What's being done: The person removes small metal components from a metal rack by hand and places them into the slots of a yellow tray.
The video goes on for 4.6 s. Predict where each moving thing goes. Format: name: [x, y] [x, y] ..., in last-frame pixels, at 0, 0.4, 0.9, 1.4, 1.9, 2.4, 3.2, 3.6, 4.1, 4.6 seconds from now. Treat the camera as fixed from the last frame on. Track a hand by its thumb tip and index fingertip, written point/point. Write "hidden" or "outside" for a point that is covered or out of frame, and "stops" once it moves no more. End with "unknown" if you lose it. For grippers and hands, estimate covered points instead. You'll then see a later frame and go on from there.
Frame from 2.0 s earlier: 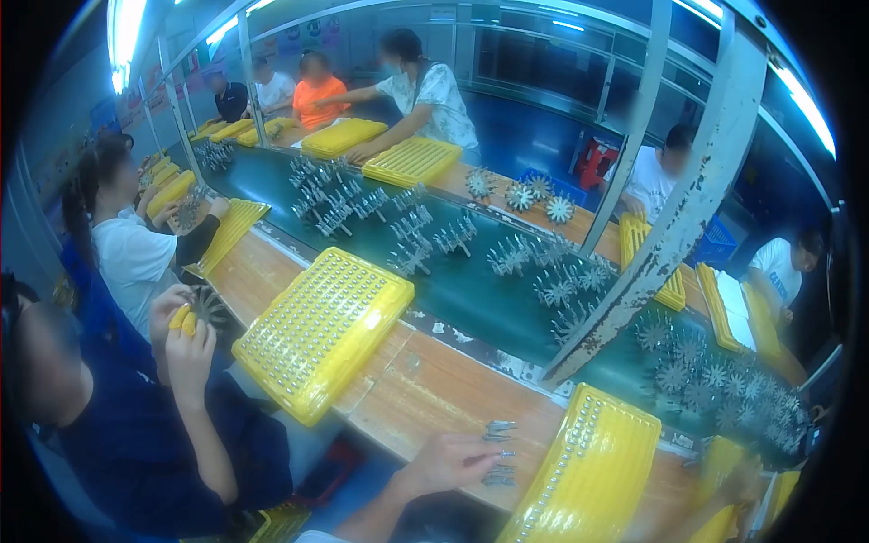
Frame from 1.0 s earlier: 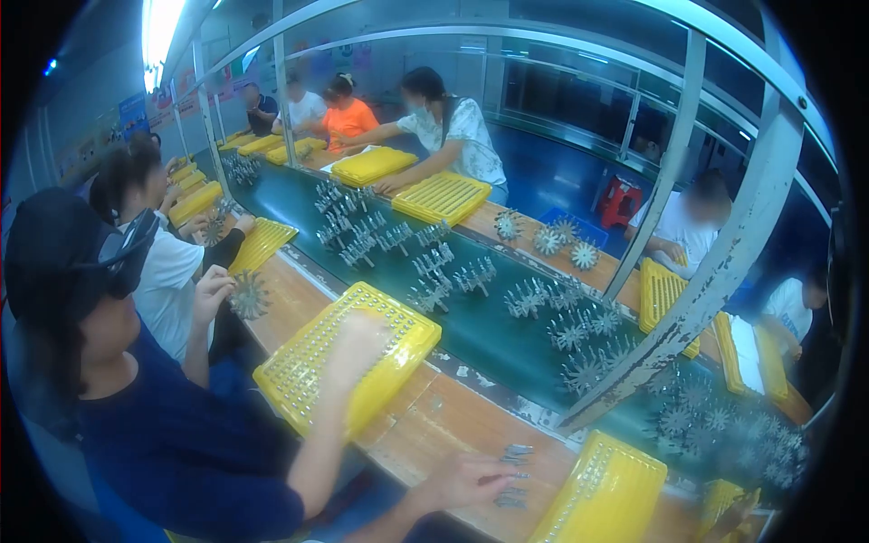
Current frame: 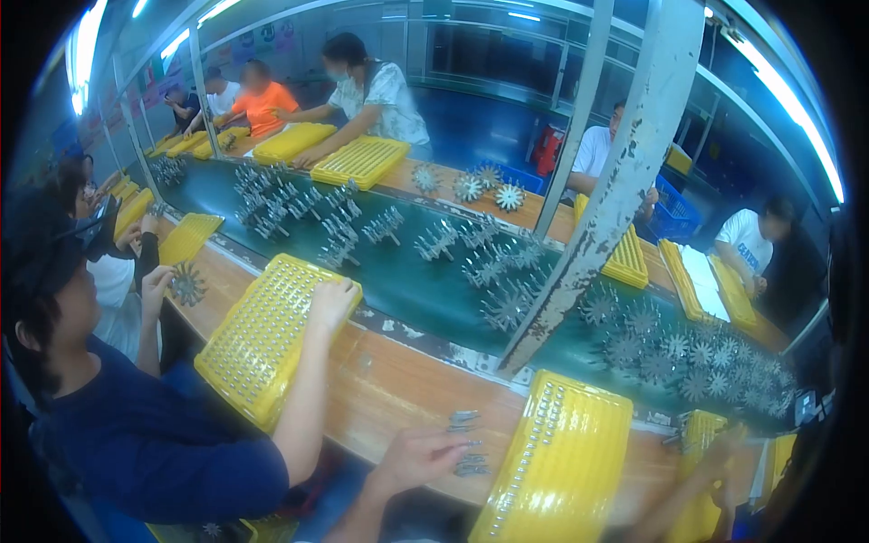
star-shaped metal rack: [467, 443] [478, 472] [495, 476] [484, 464] [466, 459] [470, 445] [470, 445] [487, 450] [504, 458] [463, 453]
left hand: [462, 451]/[464, 441] [473, 479]/[475, 472] [492, 487]/[497, 481] [480, 475]/[485, 470] [453, 465]/[457, 457] [468, 453]/[469, 443] [467, 452]/[470, 443] [487, 460]/[491, 449] [499, 479]/[505, 464] [458, 466]/[460, 460]
right hand: outside [500, 486]/[502, 470] [522, 501]/[510, 485] [576, 468]/[578, 460] [582, 427]/[582, 421] [563, 451]/[564, 447] [541, 462]/[536, 443] [526, 477]/[506, 461] [528, 474]/[519, 463] [551, 448]/[551, 440]

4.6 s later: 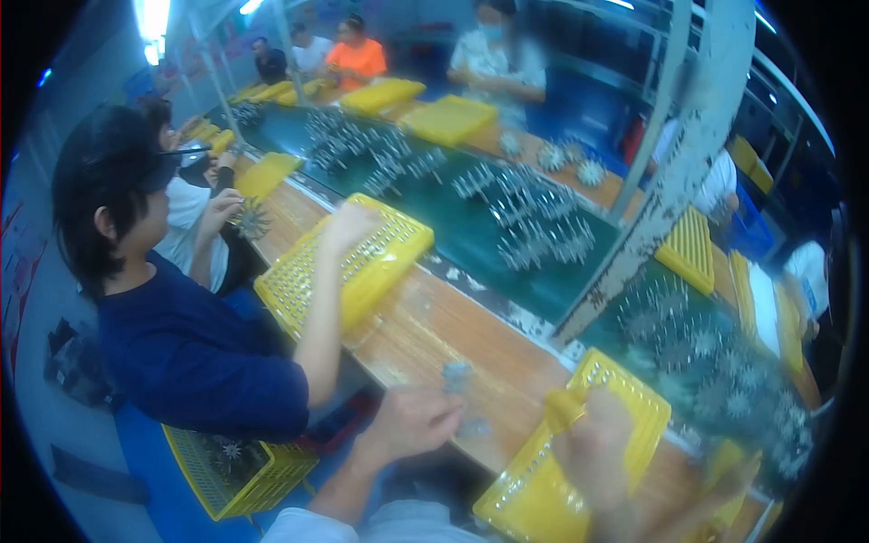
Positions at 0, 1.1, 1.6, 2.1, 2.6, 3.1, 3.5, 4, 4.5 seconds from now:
star-shaped metal rack: [463, 398] [484, 389] [490, 406] [492, 416] [495, 424] [499, 409] [515, 415] [520, 421] [519, 429]
left hand: [454, 410]/[458, 405] [466, 397]/[471, 390] [479, 416]/[485, 407] [471, 414]/[476, 400] [484, 437]/[490, 431] [486, 419]/[493, 413] [500, 425]/[508, 418] [508, 430]/[516, 423] [504, 437]/[512, 429]
right hand: [555, 417]/[556, 407] [576, 441]/[575, 441] [514, 445]/[516, 428] [513, 445]/[515, 434] [511, 455]/[512, 447] [608, 452]/[610, 443] [597, 460]/[601, 456] [585, 464]/[587, 463] [615, 488]/[614, 458]

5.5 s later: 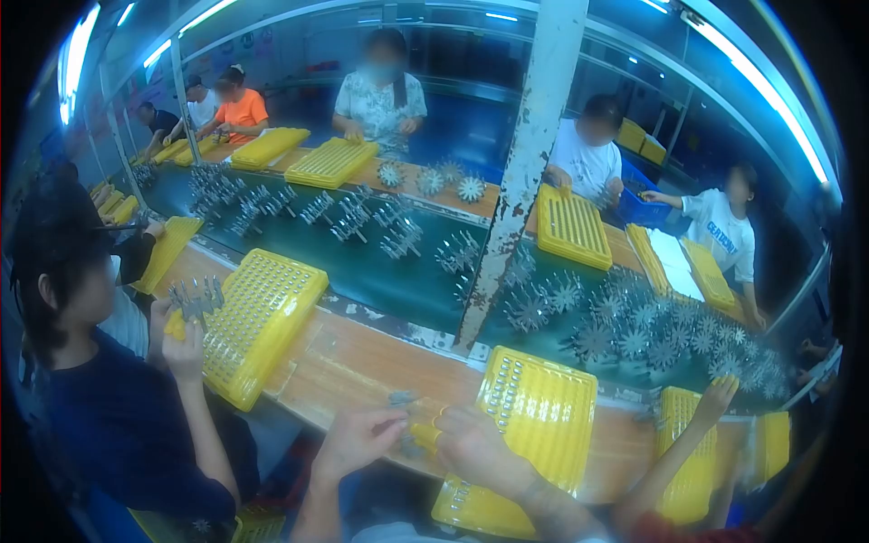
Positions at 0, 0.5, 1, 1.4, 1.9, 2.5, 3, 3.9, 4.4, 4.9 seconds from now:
star-shaped metal rack: [406, 422] [414, 432] [411, 424] [427, 419] [435, 423] [425, 424] [438, 430] [442, 432] [473, 437] [445, 452]
left hand: [402, 426]/[401, 414] [404, 448]/[408, 435] [401, 434]/[404, 427] [414, 427]/[418, 418] [421, 431]/[423, 422] [410, 425]/[414, 417] [433, 435]/[421, 417] [434, 441]/[431, 427] [445, 436]/[447, 421] [423, 448]/[427, 441]
right hand: [437, 447]/[417, 434] [434, 450]/[433, 444] [532, 431]/[532, 425] [562, 446]/[560, 438] [537, 455]/[533, 449] [527, 451]/[527, 448] [533, 449]/[535, 444] [483, 465]/[483, 455] [519, 458]/[524, 435] [518, 445]/[521, 428]

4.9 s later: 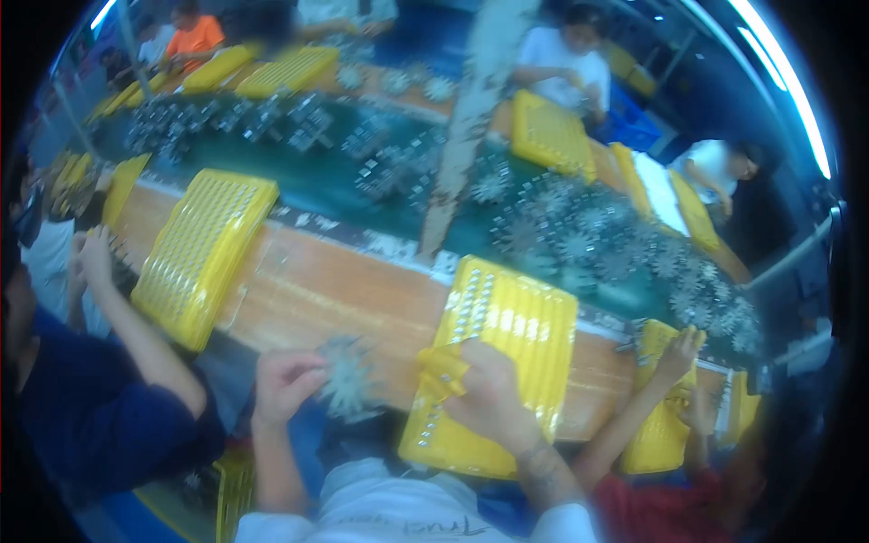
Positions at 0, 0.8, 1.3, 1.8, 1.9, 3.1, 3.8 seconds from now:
star-shaped metal rack: [346, 379] [285, 525] hidden hidden hidden hidden hidden
left hand: [319, 373]/[324, 364] [264, 520]/[268, 517] [263, 520]/[262, 516] [366, 427]/[371, 427] [369, 429]/[374, 430] [597, 336]/[579, 339] [539, 251]/[535, 257]
right hand: [431, 375]/[430, 353] [372, 436]/[356, 428] [382, 417]/[370, 405] [451, 399]/[455, 388] [475, 396]/[480, 389] [526, 406]/[528, 394] [566, 401]/[572, 389]

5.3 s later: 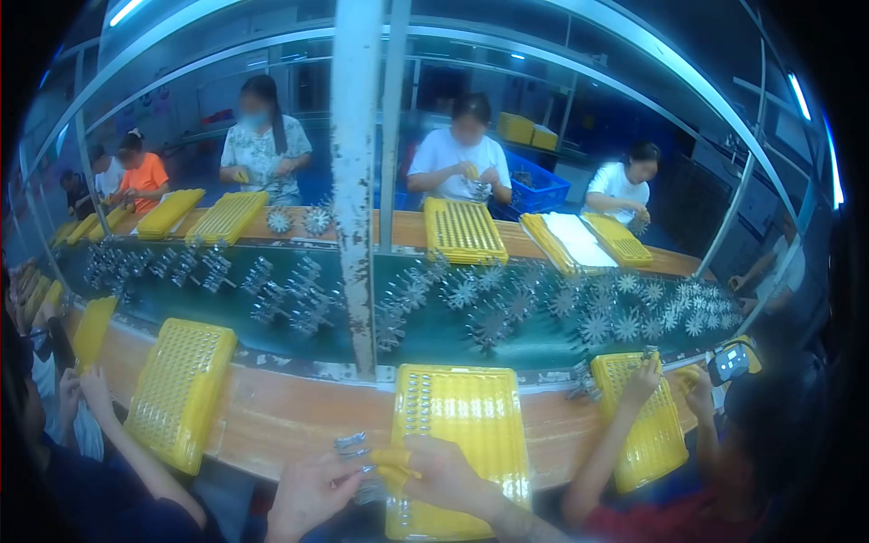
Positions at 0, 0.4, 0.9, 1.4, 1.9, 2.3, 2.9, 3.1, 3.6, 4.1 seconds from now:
star-shaped metal rack: [358, 466] [330, 473] [314, 452] [311, 442] [322, 438] [324, 439] [320, 422] [321, 426] [325, 436] [329, 445]
left hand: [359, 480]/[364, 464] [334, 486]/[334, 476] [305, 465]/[305, 458] [300, 454]/[298, 446] [300, 448]/[299, 437] [301, 442]/[298, 431] [315, 436]/[312, 424] [313, 437]/[312, 425] [314, 457]/[310, 436] [318, 457]/[315, 436]
right hand: [390, 473]/[380, 455] [359, 490]/[345, 473] [440, 423]/[429, 412] [429, 441]/[425, 433] [432, 466]/[431, 466] [426, 465]/[426, 463] [338, 462]/[337, 451] [342, 459]/[338, 449] [337, 454]/[336, 445] [371, 450]/[367, 442]

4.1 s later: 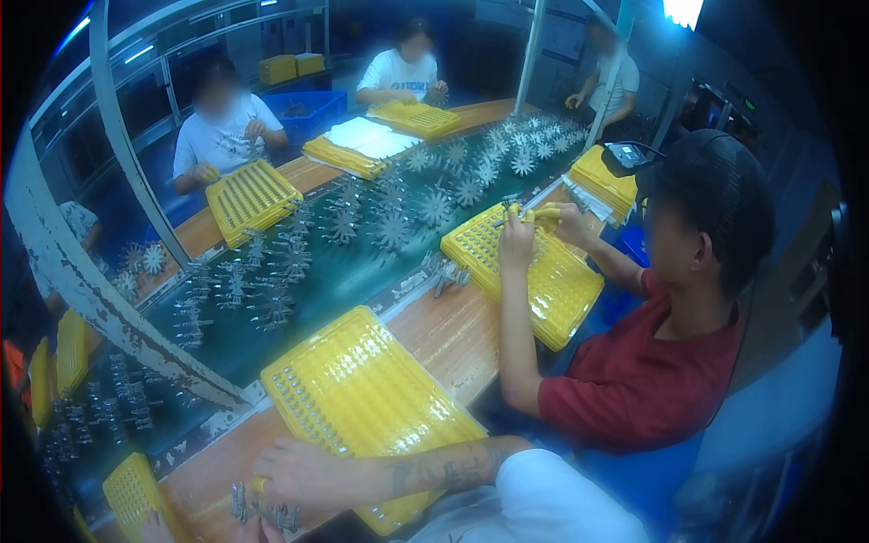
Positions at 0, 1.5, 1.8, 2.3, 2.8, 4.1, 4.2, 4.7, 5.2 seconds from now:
star-shaped metal rack: [263, 510] [250, 504] [253, 504] [263, 502] [259, 502] [259, 527] [268, 529] outside outside
left hand: [270, 524]/[249, 509] [251, 517]/[242, 511] [255, 517]/[246, 512] [262, 516]/[255, 512] [261, 515]/[254, 511] [259, 532]/[252, 523] [263, 534]/[257, 524] outside outside
right hand: [288, 496]/[278, 491] [364, 464]/[362, 462] [351, 473]/[343, 467] [356, 449]/[351, 448] [352, 451]/[346, 446] [293, 531]/[264, 533] [294, 537]/[273, 538] outside [331, 517]/[315, 512]

